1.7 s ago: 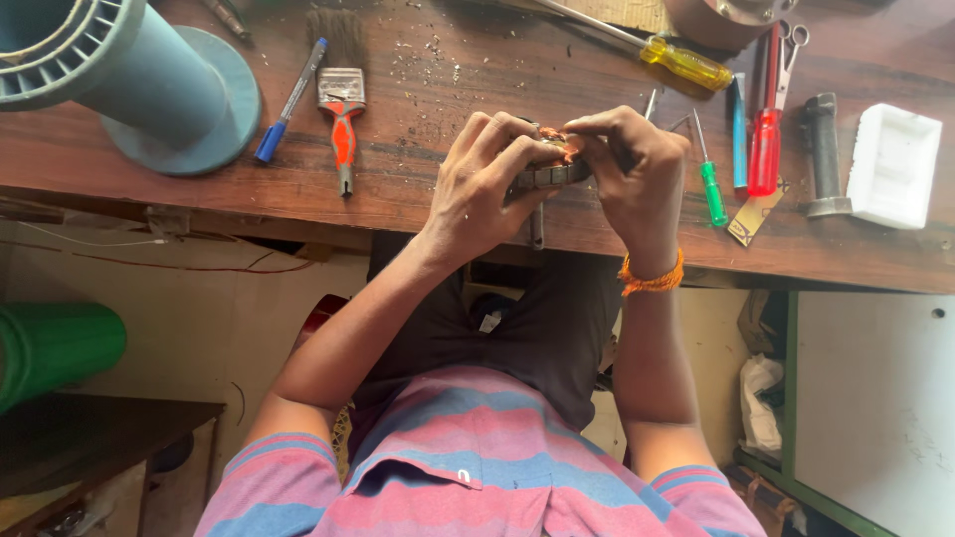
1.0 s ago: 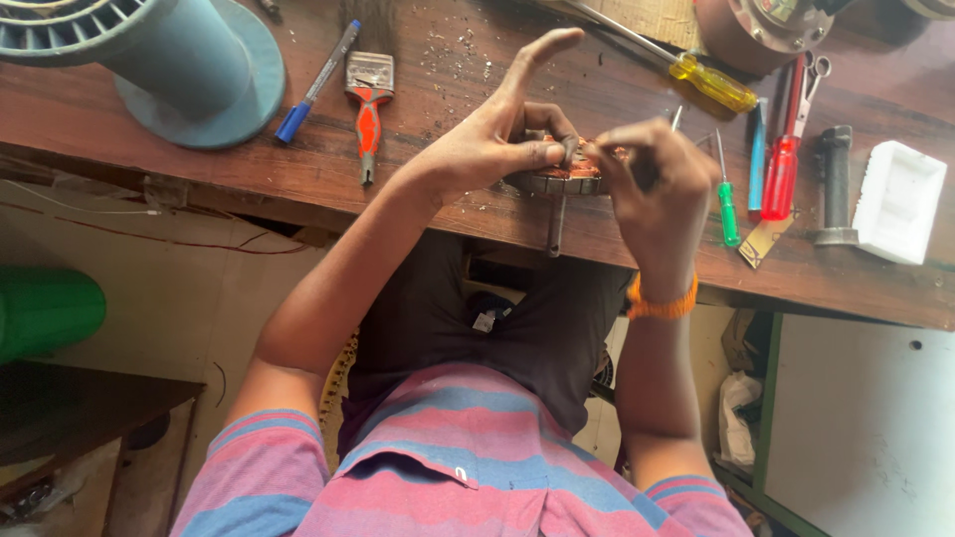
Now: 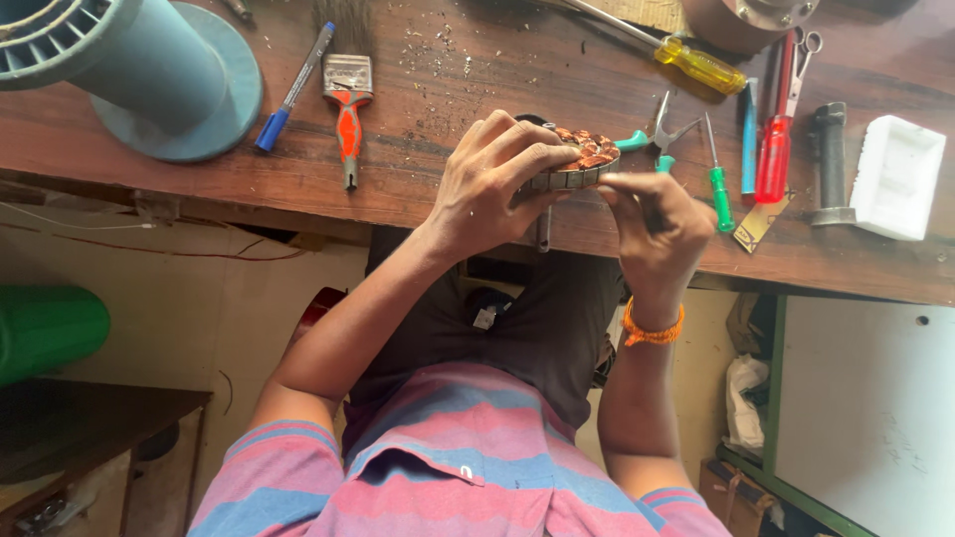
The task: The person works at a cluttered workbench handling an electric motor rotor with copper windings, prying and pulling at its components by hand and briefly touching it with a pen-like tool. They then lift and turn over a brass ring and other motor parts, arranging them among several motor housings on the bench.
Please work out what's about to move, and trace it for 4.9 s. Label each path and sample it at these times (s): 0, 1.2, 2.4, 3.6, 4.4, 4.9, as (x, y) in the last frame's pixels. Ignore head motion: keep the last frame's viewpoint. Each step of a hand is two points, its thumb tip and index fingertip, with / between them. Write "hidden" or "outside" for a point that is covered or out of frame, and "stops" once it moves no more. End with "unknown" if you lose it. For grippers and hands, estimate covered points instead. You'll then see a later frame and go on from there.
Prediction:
left hand: (560, 194)/(569, 149) (556, 208)/(579, 125) (562, 160)/(561, 48) (556, 216)/(569, 164) (558, 207)/(570, 162) (567, 154)/(528, 37)
right hand: (606, 187)/(613, 178) (547, 217)/(556, 220) (578, 156)/(590, 153) (597, 180)/(609, 170) (596, 175)/(605, 171) (582, 131)/(594, 124)

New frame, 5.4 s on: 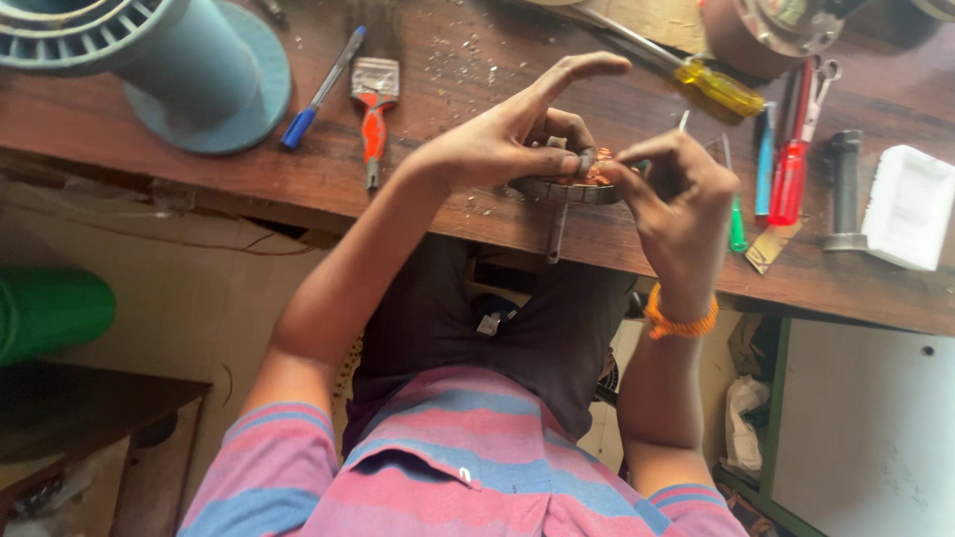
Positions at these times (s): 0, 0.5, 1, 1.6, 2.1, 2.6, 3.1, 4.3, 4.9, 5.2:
motor rotor with copper windings: (571, 173) (564, 180) (577, 187) (578, 159) stops
left hand: (590, 173)/(615, 55) (541, 237)/(605, 134) (583, 237)/(617, 179) (582, 190)/(580, 147) (599, 141)/(576, 40) (582, 145)/(620, 80) (582, 187)/(604, 143) (593, 145)/(602, 10) (575, 202)/(615, 120) (583, 187)/(601, 145)
right hand: (600, 161)/(617, 158) (559, 220)/(572, 215) (575, 225)/(582, 222) (612, 172)/(621, 171) (608, 111)/(623, 108) (572, 186)/(589, 186) (596, 204)/(609, 203) (616, 121)/(644, 127) (566, 200)/(576, 209) (607, 202)/(617, 206)

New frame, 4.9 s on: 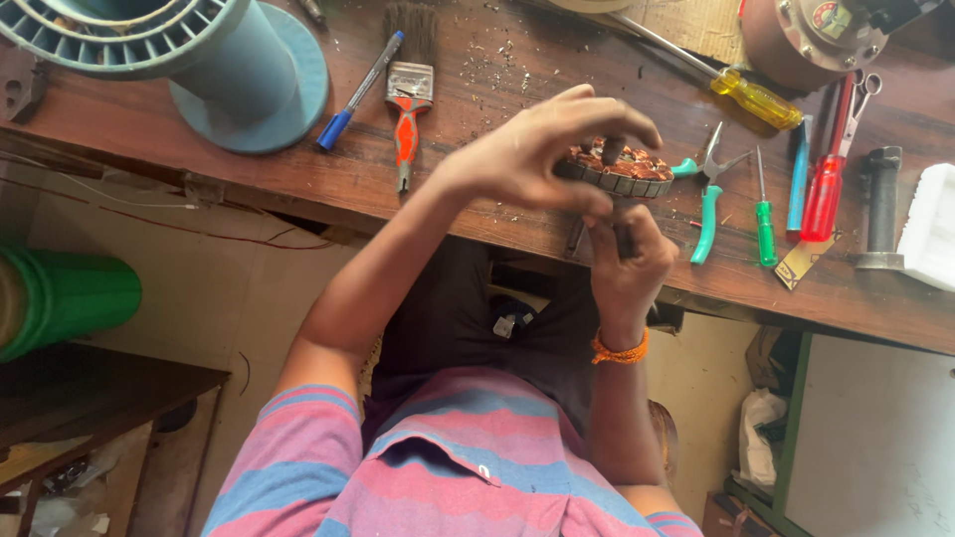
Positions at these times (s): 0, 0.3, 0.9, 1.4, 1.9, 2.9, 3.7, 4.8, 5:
left hand: (602, 216)/(646, 138) (610, 201)/(631, 162) (620, 180)/(597, 59) (611, 166)/(651, 77) (593, 210)/(632, 150) (623, 166)/(601, 57) (595, 197)/(636, 134) (637, 143)/(623, 27) (605, 155)/(617, 33)
right hand: (592, 212)/(601, 221) (633, 216)/(643, 220) (634, 144)/(650, 141) (610, 183)/(626, 184) (587, 213)/(594, 215) (641, 129)/(651, 126) (583, 217)/(589, 220) (636, 112)/(656, 109) (624, 157)/(644, 156)

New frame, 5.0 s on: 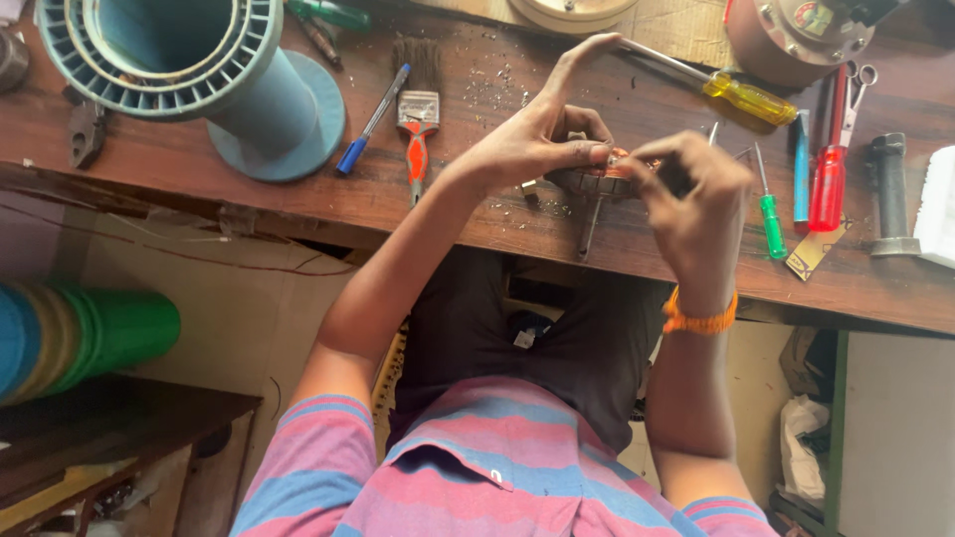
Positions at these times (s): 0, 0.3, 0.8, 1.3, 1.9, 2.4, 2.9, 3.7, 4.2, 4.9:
left hand: (605, 157)/(610, 44) (608, 170)/(635, 119) (599, 208)/(626, 145) (621, 210)/(605, 104) (611, 162)/(645, 110) (609, 215)/(638, 145) (614, 208)/(624, 163) (623, 175)/(607, 82) (606, 167)/(640, 106) (599, 224)/(634, 164)
right hand: (623, 158)/(642, 156) (589, 218)/(596, 216) (655, 207)/(670, 204) (629, 149)/(642, 142) (596, 201)/(611, 192) (617, 225)/(622, 223) (639, 182)/(651, 179) (634, 138)/(654, 133) (605, 191)/(622, 188) (602, 230)/(607, 230)

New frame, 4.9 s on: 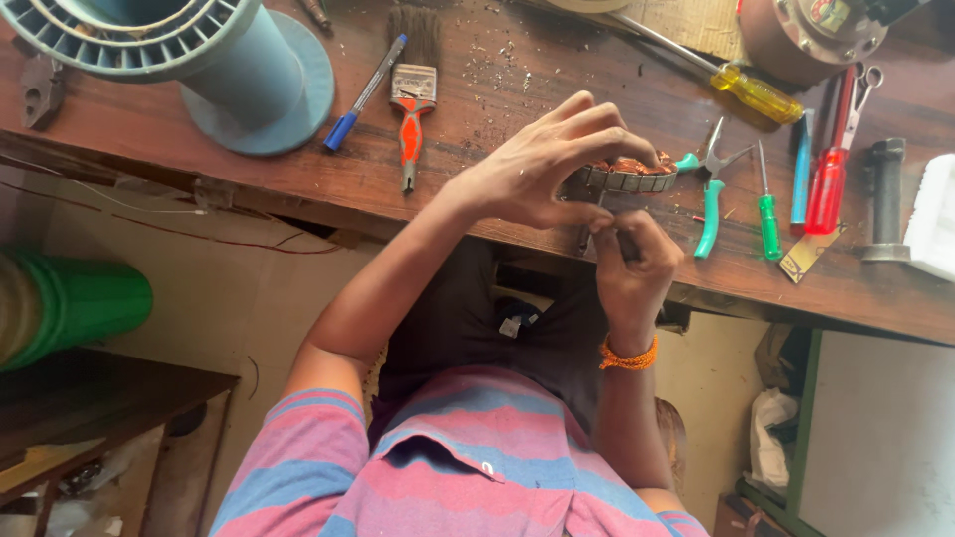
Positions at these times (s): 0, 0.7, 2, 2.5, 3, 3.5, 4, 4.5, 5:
left hand: (600, 216)/(642, 156) (604, 202)/(624, 162) (610, 206)/(642, 132) (614, 203)/(631, 152) (621, 158)/(633, 34) (603, 215)/(653, 134) (610, 205)/(633, 163) (621, 199)/(637, 158) (643, 127)/(639, 31)
right hand: (602, 222)/(607, 223) (644, 152)/(649, 143) (623, 224)/(636, 224) (650, 149)/(655, 146) (635, 150)/(653, 147) (602, 219)/(615, 226) (646, 178)/(662, 172) (647, 162)/(663, 161) (652, 103)/(686, 113)

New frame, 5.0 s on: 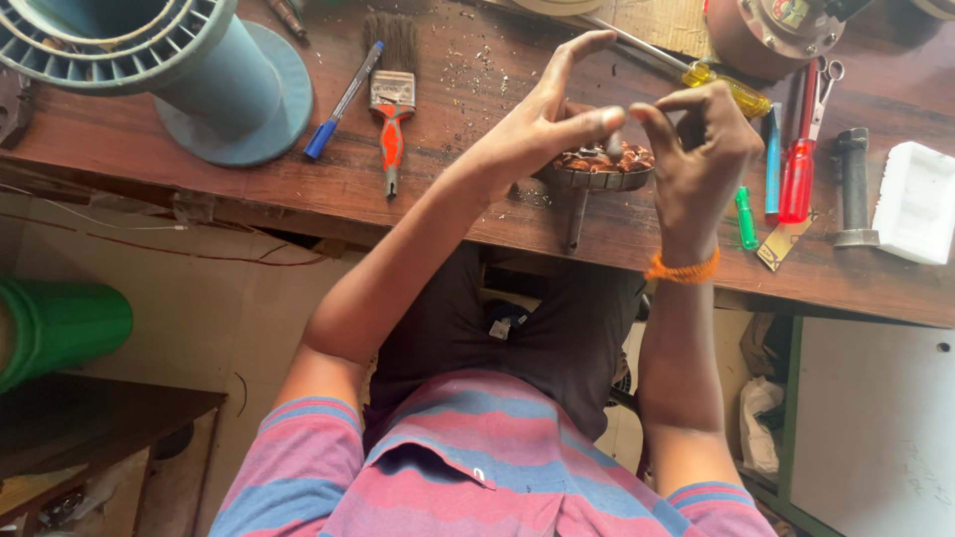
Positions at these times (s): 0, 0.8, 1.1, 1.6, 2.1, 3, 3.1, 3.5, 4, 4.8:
left hand: (621, 123)/(613, 30) (587, 207)/(619, 136) (600, 199)/(617, 153) (598, 199)/(611, 158) (601, 199)/(604, 144) (593, 184)/(618, 126) (593, 214)/(625, 140) (598, 201)/(619, 161) (604, 203)/(617, 150) (598, 149)/(618, 122)
right hand: (628, 100)/(662, 109) (583, 222)/(594, 221) (634, 222)/(640, 220) (623, 166)/(629, 163) (622, 121)/(628, 119) (586, 214)/(596, 220) (588, 222)/(595, 226) (636, 212)/(653, 207) (631, 143)/(640, 144) (588, 193)/(605, 192)

